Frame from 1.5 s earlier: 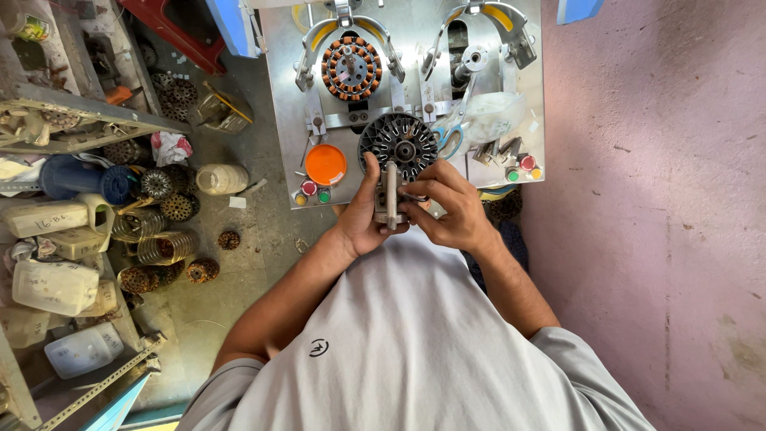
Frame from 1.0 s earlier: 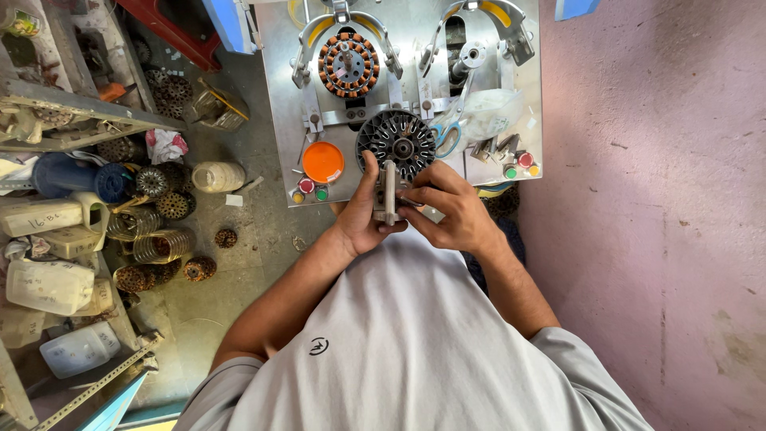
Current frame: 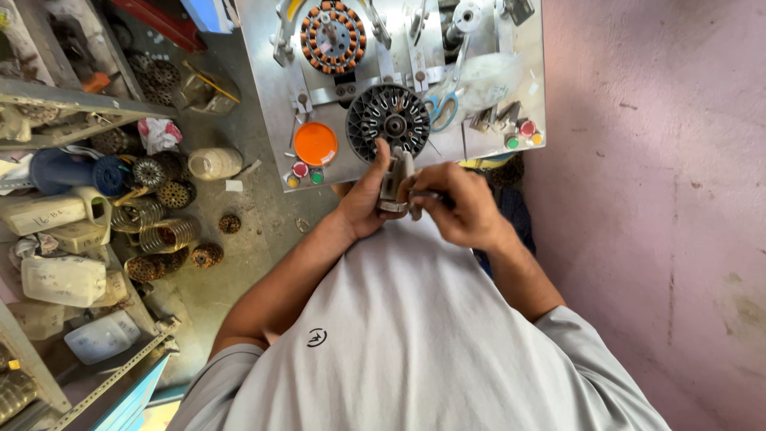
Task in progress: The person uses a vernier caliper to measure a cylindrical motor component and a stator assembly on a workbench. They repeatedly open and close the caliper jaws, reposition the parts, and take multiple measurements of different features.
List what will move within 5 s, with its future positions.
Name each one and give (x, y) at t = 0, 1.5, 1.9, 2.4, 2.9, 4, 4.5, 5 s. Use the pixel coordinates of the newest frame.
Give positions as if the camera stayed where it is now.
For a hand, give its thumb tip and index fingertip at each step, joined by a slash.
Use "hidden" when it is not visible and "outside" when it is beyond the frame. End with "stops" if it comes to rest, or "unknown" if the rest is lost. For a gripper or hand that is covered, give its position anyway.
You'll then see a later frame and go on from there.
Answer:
steel guide fixture with round base: (393, 192) (378, 176) (370, 176) (365, 175) (368, 184) (356, 163) (413, 213) (418, 204)
steel wing-shaped guide plate: (410, 186) (509, 116) stops
metal hex key: (431, 195) (447, 162) (414, 173) (404, 184) (402, 191) (525, 170) hidden hidden
left hand: (375, 143)/(412, 175) (402, 190)/(401, 177) (395, 190)/(387, 174) (386, 192)/(383, 176) (391, 202)/(384, 184) (369, 183)/(375, 169) (419, 219)/(416, 226) (434, 199)/(424, 214)
right hand: (425, 193)/(431, 181) (434, 165)/(435, 150) (397, 178)/(398, 167) (392, 192)/(391, 181) (391, 198)/(393, 186) (515, 166)/(525, 167) outside outside

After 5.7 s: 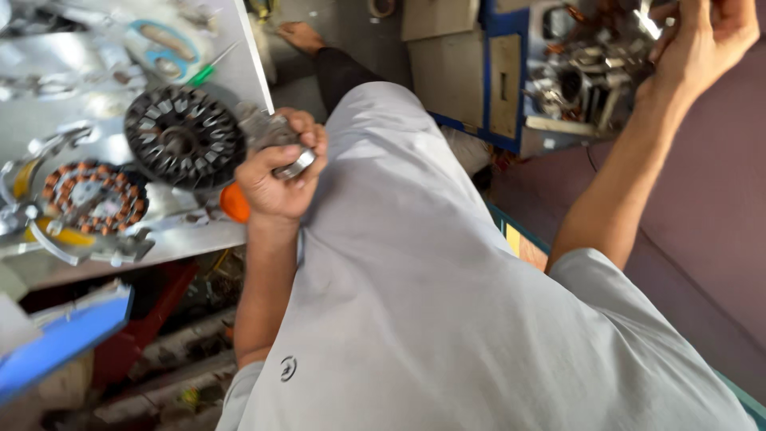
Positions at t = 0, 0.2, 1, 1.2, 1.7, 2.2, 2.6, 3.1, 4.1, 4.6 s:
steel guide fixture with round base: (278, 144) (271, 146) (190, 108) (187, 86) (190, 86) (219, 174) (242, 222) (260, 222) (258, 216) (268, 193)
steel wing-shaped guide plate: outside outside outside outside outside (213, 144) (234, 170) (243, 184) (258, 172) (275, 151)
black slotted stator with shaft: (180, 138) (180, 138) (180, 138) (180, 138) (180, 138) (180, 138) (180, 138) (187, 148) (165, 142) (213, 125)
left hand: (289, 151)/(294, 128) (284, 154)/(291, 132) (186, 95)/(188, 78) (158, 89)/(182, 60) (145, 108)/(179, 62) (212, 164)/(218, 138) (250, 208)/(244, 190) (262, 206)/(264, 197) (267, 205)/(275, 200) (280, 183)/(293, 180)
right hand: outside/(684, 0) outside outside outside outside (240, 148)/(239, 118) (261, 168)/(251, 135) (156, 143)/(198, 109) (206, 123)/(196, 129) (233, 119)/(213, 114)

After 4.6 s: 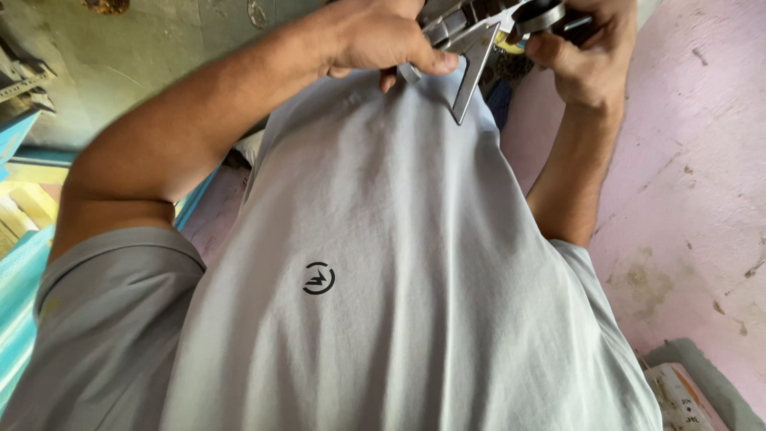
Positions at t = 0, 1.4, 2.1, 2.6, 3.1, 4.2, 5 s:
steel guide fixture with round base: (440, 30) (431, 52) (418, 31) (410, 24) outside outside (592, 39)
steel wing-shaped guide plate: (475, 66) (462, 80) (469, 61) (440, 25) outside outside (626, 23)
black slotted stator with shaft: (536, 10) hidden hidden outside outside stops
left hand: (454, 64)/(436, 66) (449, 77)/(428, 84) (437, 52)/(432, 57) (401, 19)/(455, 25) outside outside outside/(636, 16)
right hand: (531, 43)/(540, 13) (535, 60)/(549, 59) (551, 19)/(551, 31) outside (531, 41)/(550, 7) (608, 29)/outside (638, 72)/(676, 52)

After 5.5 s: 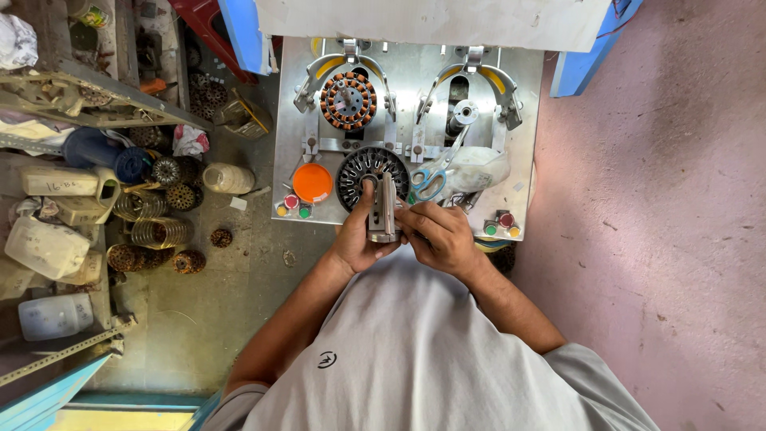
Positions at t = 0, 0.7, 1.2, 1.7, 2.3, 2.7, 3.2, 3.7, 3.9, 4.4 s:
steel guide fixture with round base: (381, 217) (327, 200) (309, 199) (313, 203) (320, 203) (321, 207) (328, 210) (333, 214) (332, 213) (328, 218)
steel wing-shaped guide plate: (389, 206) (337, 192) (313, 191) (318, 196) (327, 194) (325, 199) (334, 203) (337, 207) (337, 206) (337, 213)
left hand: (360, 184)/(400, 207) (312, 160)/(349, 188) (291, 165)/(331, 189) (297, 162)/(334, 187) (307, 162)/(344, 189) (307, 165)/(348, 191) (314, 170)/(355, 194) (316, 174)/(358, 201) stops
right hand: (400, 224)/(397, 209) (339, 205)/(337, 193) (313, 205)/(318, 195) (321, 209)/(324, 195) (332, 210)/(338, 195) (339, 216)/(341, 201) (343, 217)/(349, 205) (347, 220)/(351, 208) (344, 220)/(356, 209) (343, 223)/(347, 209)

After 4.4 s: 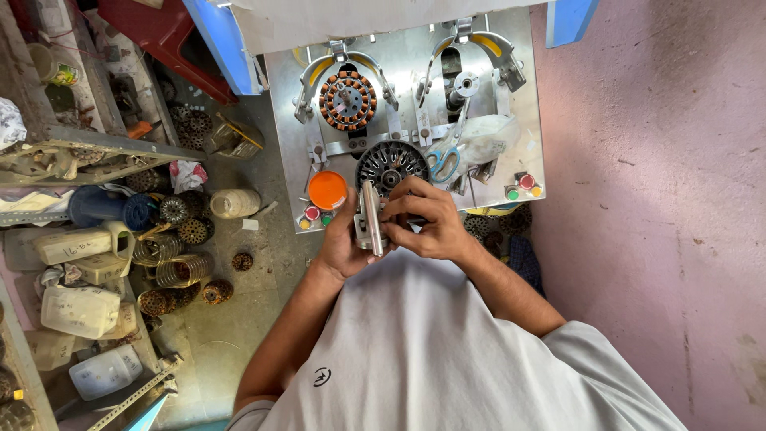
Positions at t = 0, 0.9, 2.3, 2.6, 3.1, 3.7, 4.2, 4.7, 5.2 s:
steel guide fixture with round base: (366, 225) (363, 226) (382, 197) (380, 192) (393, 201) (392, 197) (381, 181) (381, 189) (398, 200)
steel wing-shaped guide plate: (373, 218) (371, 218) (395, 174) (392, 169) (411, 185) (419, 181) (423, 183) (423, 193) (430, 196)
left hand: (341, 188)/(389, 204) (340, 191)/(388, 206) (361, 173)/(406, 191) (356, 169)/(403, 181) (373, 177)/(416, 188) (378, 187)/(411, 187) (391, 189)/(405, 185) (400, 198)/(394, 187) (416, 210)/(405, 180)
right hand: (384, 227)/(386, 213) (382, 228)/(387, 216) outside (437, 178)/(425, 165) (426, 199)/(417, 187) (418, 198)/(419, 181) (419, 194)/(415, 194) (444, 175)/(436, 184) (444, 174)/(438, 185)

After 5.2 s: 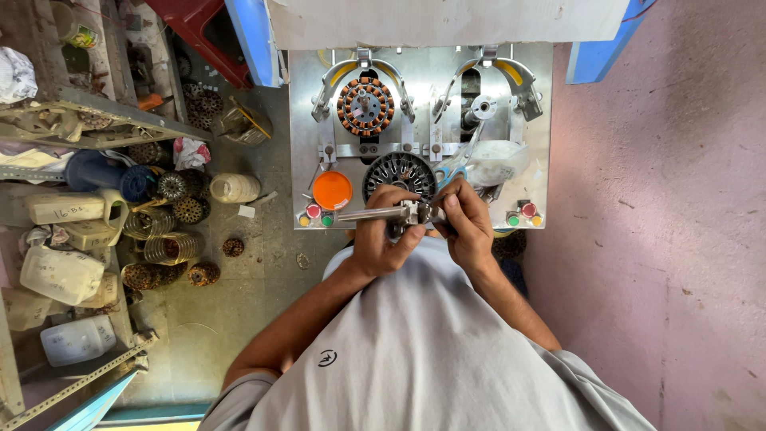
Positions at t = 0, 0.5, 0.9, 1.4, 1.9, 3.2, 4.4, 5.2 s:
steel guide fixture with round base: (405, 215) (421, 229) (385, 192) (363, 172) (359, 186) (378, 221) (380, 229) (386, 226)
steel wing-shaped guide plate: (436, 215) (432, 198) (372, 160) (336, 162) (316, 183) (385, 217) stops
metal hex key: hidden hidden hidden hidden hidden (406, 223) (411, 241) (581, 408)
left hand: (421, 228)/(414, 196) (408, 250)/(448, 244) (415, 217)/(407, 186) (379, 190)/(372, 149) (379, 197)/(368, 159) (370, 177)/(392, 197) (373, 184)/(396, 203) (377, 182)/(404, 217)
right hand: (452, 196)/(445, 205) (439, 162)/(431, 172) (433, 156)/(428, 141) (398, 199)/(385, 164) (403, 197)/(384, 173) (396, 221)/(393, 206) (397, 230)/(393, 218) (545, 240)/(529, 237)

